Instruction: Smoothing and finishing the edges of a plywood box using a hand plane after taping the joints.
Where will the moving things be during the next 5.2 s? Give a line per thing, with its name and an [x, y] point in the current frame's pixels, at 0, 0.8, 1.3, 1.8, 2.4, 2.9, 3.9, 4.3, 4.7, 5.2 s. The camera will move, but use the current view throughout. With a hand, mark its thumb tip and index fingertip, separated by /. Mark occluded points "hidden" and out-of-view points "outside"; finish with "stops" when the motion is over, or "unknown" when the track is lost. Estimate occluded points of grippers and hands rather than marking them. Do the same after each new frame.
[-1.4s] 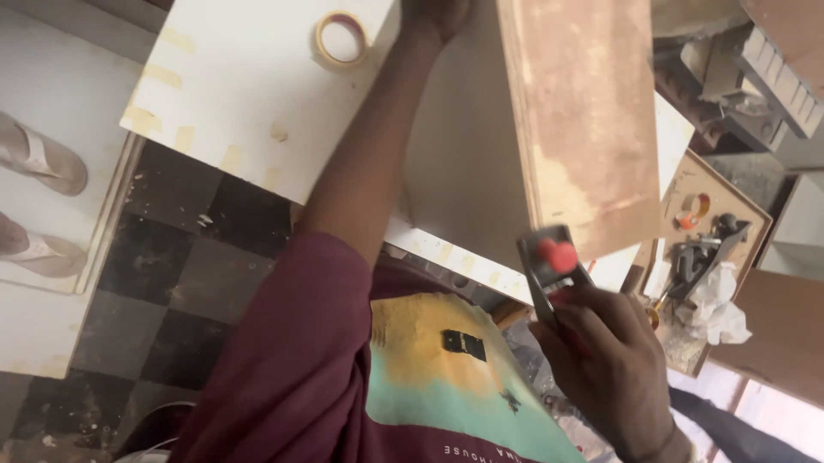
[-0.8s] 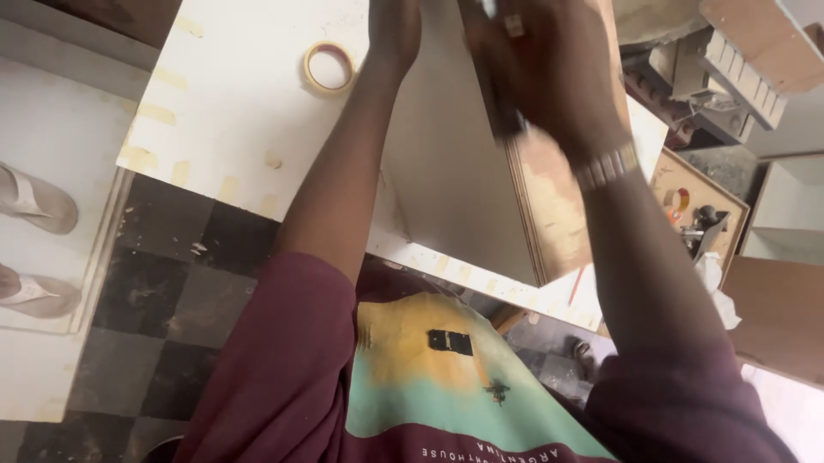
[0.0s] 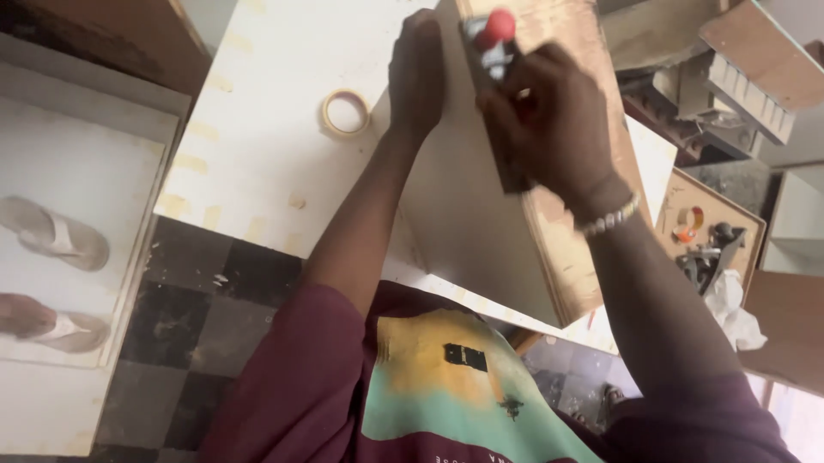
hand plane with red knob: [505, 96] [490, 30] [556, 264] outside outside [513, 145] [473, 24] [506, 150] [497, 102] [489, 80]
plywood box: [515, 199] [533, 199] [552, 164] [531, 181] [532, 187] [540, 116] [534, 198] [546, 138] [541, 219] [533, 217]
left hand: [433, 23]/[440, 22] [449, 38]/[449, 32] [442, 45]/[450, 52] [441, 46]/[448, 49] [438, 47]/[446, 49] [430, 49]/[443, 56] [429, 56]/[436, 50] [438, 48]/[454, 48] [438, 66]/[445, 63] [436, 65]/[444, 68]
right hand: [484, 117]/[508, 110] [467, 32]/[496, 31] [534, 290]/[543, 272] outside outside [491, 165]/[497, 142] [453, 54]/[474, 51] [488, 164]/[501, 154] [477, 129]/[496, 124] [469, 102]/[489, 100]

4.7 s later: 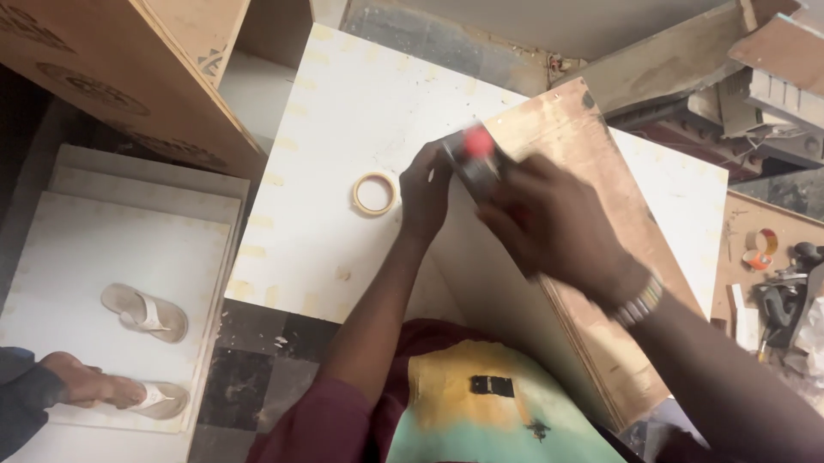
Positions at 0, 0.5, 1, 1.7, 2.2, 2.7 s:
hand plane with red knob: [496, 190] [485, 172] [430, 74] [428, 75] [655, 353] [685, 296]
plywood box: [566, 283] [559, 281] [543, 249] [554, 255] [648, 258] [648, 258]
left hand: [445, 153]/[452, 147] [443, 152]/[452, 151] [434, 149]/[445, 138] [445, 168]/[445, 146] [506, 193]/[481, 130] [595, 380]/[606, 333]
right hand: [482, 217]/[500, 209] [471, 194]/[489, 187] [416, 78]/[440, 69] [414, 91]/[437, 85] [641, 390]/[651, 371] [658, 336]/[679, 307]

